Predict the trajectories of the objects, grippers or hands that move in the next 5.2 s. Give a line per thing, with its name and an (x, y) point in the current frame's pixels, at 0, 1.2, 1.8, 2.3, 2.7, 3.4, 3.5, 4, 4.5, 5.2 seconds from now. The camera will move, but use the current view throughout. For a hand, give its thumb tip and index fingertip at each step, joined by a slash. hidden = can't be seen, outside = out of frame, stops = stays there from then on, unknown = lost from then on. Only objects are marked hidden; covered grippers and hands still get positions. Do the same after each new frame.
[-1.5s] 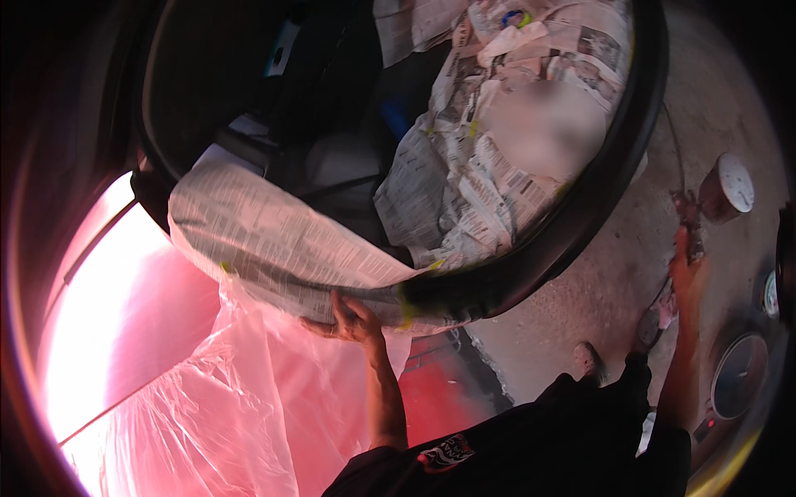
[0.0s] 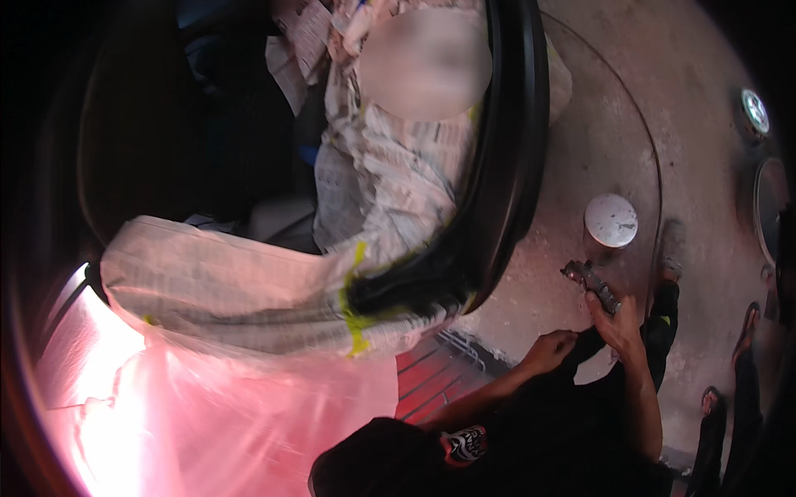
paint spray gun with white-lidded cup and air hose: (601, 263) (580, 281) (577, 285) (548, 286) (525, 291) (547, 274) (551, 272) (561, 251) (566, 262) (587, 270)
left hand: (572, 343)/(574, 332) (571, 313)/(575, 306) (554, 321)/(551, 308) (537, 331)/(529, 318) (535, 333)/(527, 321) (527, 368)/(515, 364) (529, 368)/(517, 364) (538, 352)/(527, 345) (543, 343)/(533, 336) (553, 337)/(542, 328)
right hand: (590, 290)/(598, 291) (567, 302)/(565, 295) (558, 302)/(559, 293) (538, 303)/(541, 295) (522, 308)/(523, 302) (536, 290)/(537, 284) (539, 289)/(540, 283) (551, 269)/(551, 262) (566, 282)/(561, 275) (587, 294)/(581, 283)

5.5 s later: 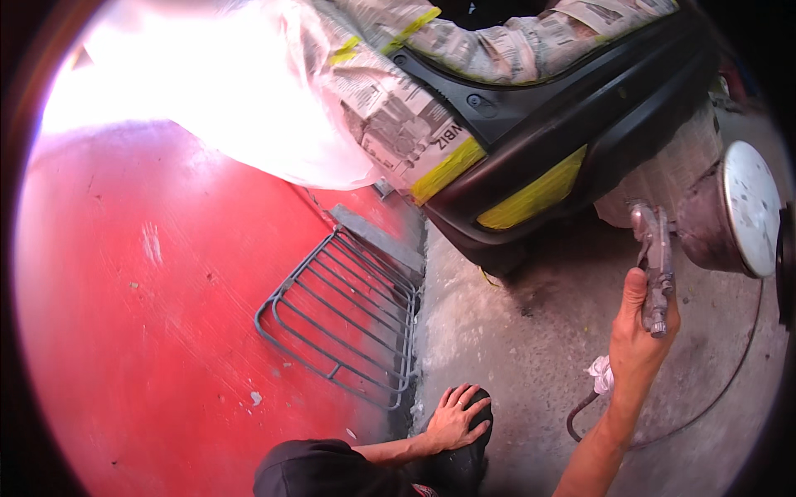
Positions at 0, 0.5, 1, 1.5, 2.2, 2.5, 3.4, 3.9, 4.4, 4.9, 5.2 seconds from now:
paint spray gun with white-lidded cup and air hose: (678, 242) (658, 181) (553, 134) (523, 80) (592, 349) (557, 352) (486, 331) (465, 294) (455, 302) (440, 293) (454, 319)
left hand: (487, 424)/(489, 400) (500, 424)/(501, 401) (519, 415)/(519, 397) (514, 421)/(514, 403) (554, 423)/(557, 359) (531, 371)/(541, 338) (475, 331)/(494, 332) (461, 307)/(481, 315) (440, 311)/(466, 313) (425, 302)/(454, 308) (440, 329)/(463, 327)
right hand: (632, 270)/(639, 270) (652, 215)/(646, 251) (549, 178)/(587, 233) (517, 89)/(565, 139) (531, 391)/(574, 366) (519, 412)/(546, 367) (581, 475)/(625, 462) (587, 472)/(626, 461) (576, 461)/(607, 446) (569, 456)/(600, 442) (600, 472)/(629, 458)

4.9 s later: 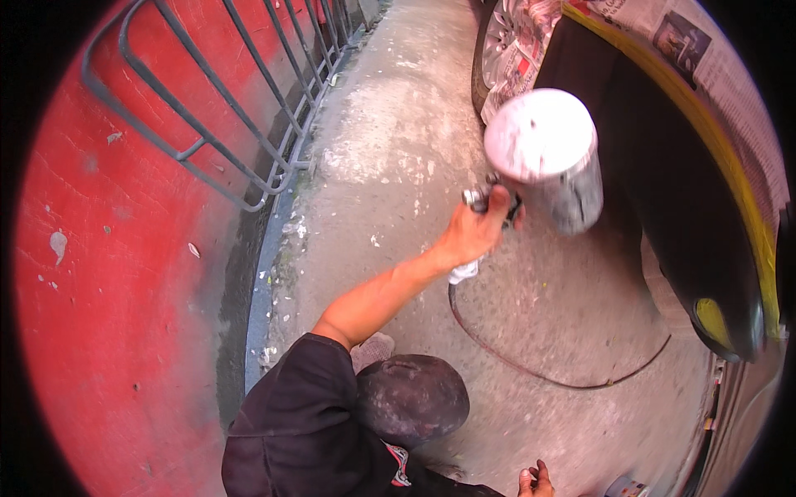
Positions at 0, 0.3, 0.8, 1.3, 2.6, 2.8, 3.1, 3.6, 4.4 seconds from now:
paint spray gun with white-lidded cup and air hose: (529, 186) (538, 279) (543, 300) (510, 280) (456, 277) (455, 280) (459, 281) (461, 283) (451, 191)
left hand: (504, 190)/(514, 214) (512, 284)/(526, 282) (521, 320)/(516, 285) (489, 291)/(482, 268) (439, 288)/(433, 274) (440, 289)/(433, 276) (441, 291)/(434, 276) (445, 292)/(439, 277) (430, 195)/(442, 225)
right hand: (526, 472)/(541, 461) (524, 474)/(537, 465) (529, 482)/(533, 485) (589, 350)/(594, 336) unknown

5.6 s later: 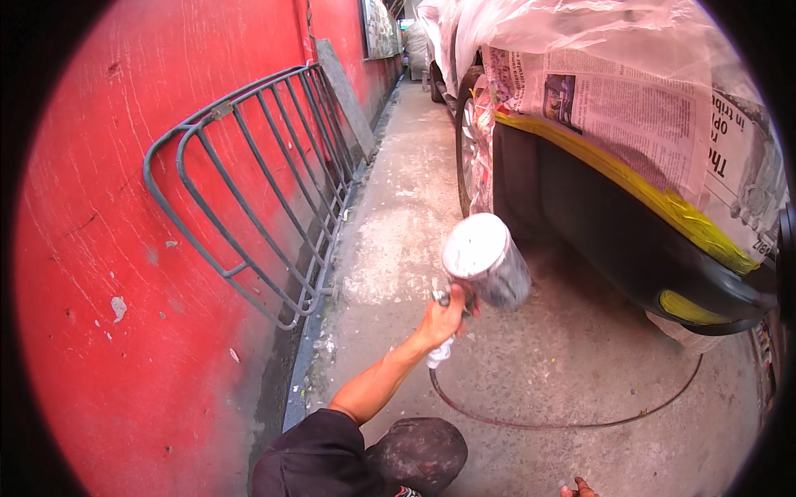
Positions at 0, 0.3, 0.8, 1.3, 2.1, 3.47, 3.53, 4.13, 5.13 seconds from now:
paint spray gun with white-lidded cup and air hose: (475, 278) (490, 301) (491, 230) (475, 173) (511, 193) (472, 140) (473, 144) (459, 170) (449, 171)
left hand: (457, 286)/(470, 302) (477, 302)/(487, 310) (463, 238)/(497, 260) (455, 196)/(475, 216) (481, 220)/(506, 247) (439, 149)/(460, 177) (440, 151)/(469, 177) (428, 173)/(469, 190) (433, 187)/(449, 211)

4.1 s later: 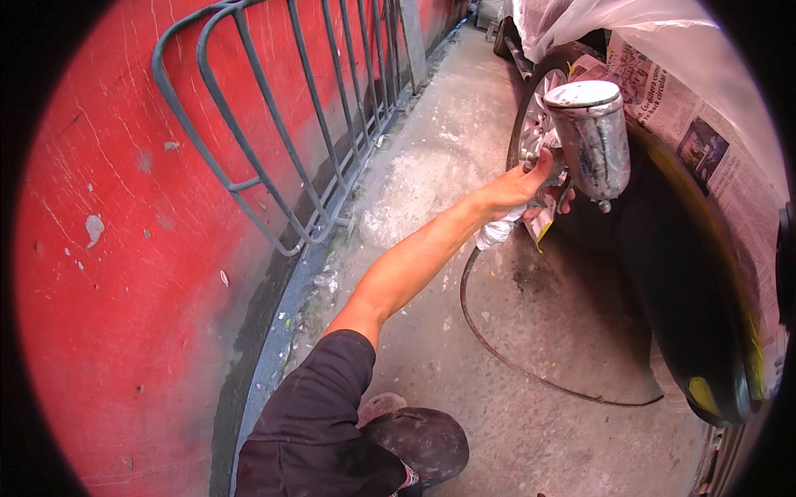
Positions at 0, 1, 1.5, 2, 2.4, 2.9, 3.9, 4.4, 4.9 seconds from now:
paint spray gun with white-lidded cup and air hose: (575, 159) (546, 146) (536, 249) (506, 253) (557, 286) (587, 327) (539, 233) (515, 202) (532, 183)
left hand: (546, 149)/(569, 183) (526, 158)/(525, 188) (512, 246)/(512, 263) (498, 267)/(499, 277) (548, 304)/(533, 292) (572, 335)/(564, 311) (529, 259)/(527, 264) (505, 224)/(514, 239) (516, 196)/(513, 222)

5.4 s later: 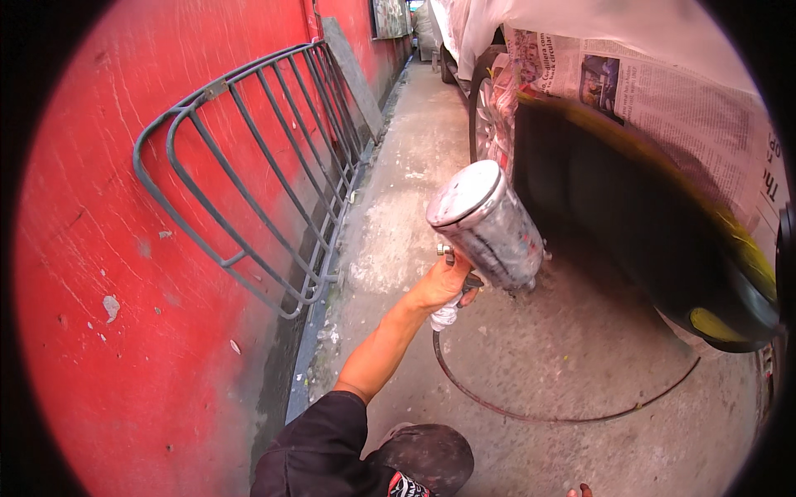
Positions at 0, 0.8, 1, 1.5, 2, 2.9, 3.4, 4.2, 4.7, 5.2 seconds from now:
paint spray gun with white-lidded cup and air hose: (480, 246) (523, 220) (506, 256) (502, 284) (521, 323) (687, 467) (665, 475) (674, 454) (691, 445) (707, 466)
left hand: (459, 243)/(486, 260) (493, 236)/(535, 260) (490, 281)/(527, 284) (497, 307)/(498, 306) (513, 343)/(514, 346) (639, 495)/(657, 450) outside/(601, 493) outside outside outside
right hand: (574, 488)/(582, 488) (571, 496)/(583, 486) outside/(582, 488) outside/(577, 493) outside outside/(661, 466) (644, 484)/(648, 463) (652, 482)/(633, 462) (669, 481)/(651, 463) (699, 463)/(687, 449)

